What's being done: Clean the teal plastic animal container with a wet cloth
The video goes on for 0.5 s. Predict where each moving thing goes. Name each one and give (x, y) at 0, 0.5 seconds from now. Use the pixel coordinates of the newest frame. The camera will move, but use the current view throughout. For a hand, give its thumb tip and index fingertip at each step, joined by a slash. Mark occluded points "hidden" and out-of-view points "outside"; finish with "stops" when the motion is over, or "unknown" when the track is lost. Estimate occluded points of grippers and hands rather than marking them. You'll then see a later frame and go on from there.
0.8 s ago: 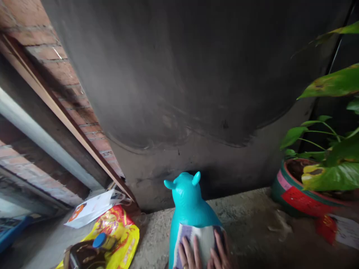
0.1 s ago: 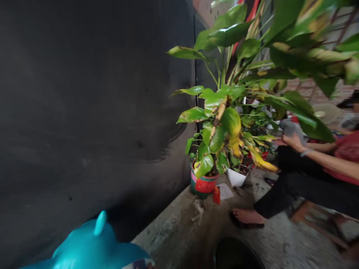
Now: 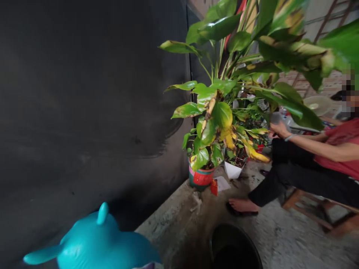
purple and white cloth: outside (147, 260)

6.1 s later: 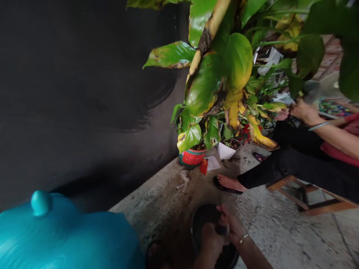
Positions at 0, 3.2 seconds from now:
purple and white cloth: (221, 229) outside
left hand: (231, 241)/(223, 232) outside
right hand: (222, 203)/(217, 209) outside

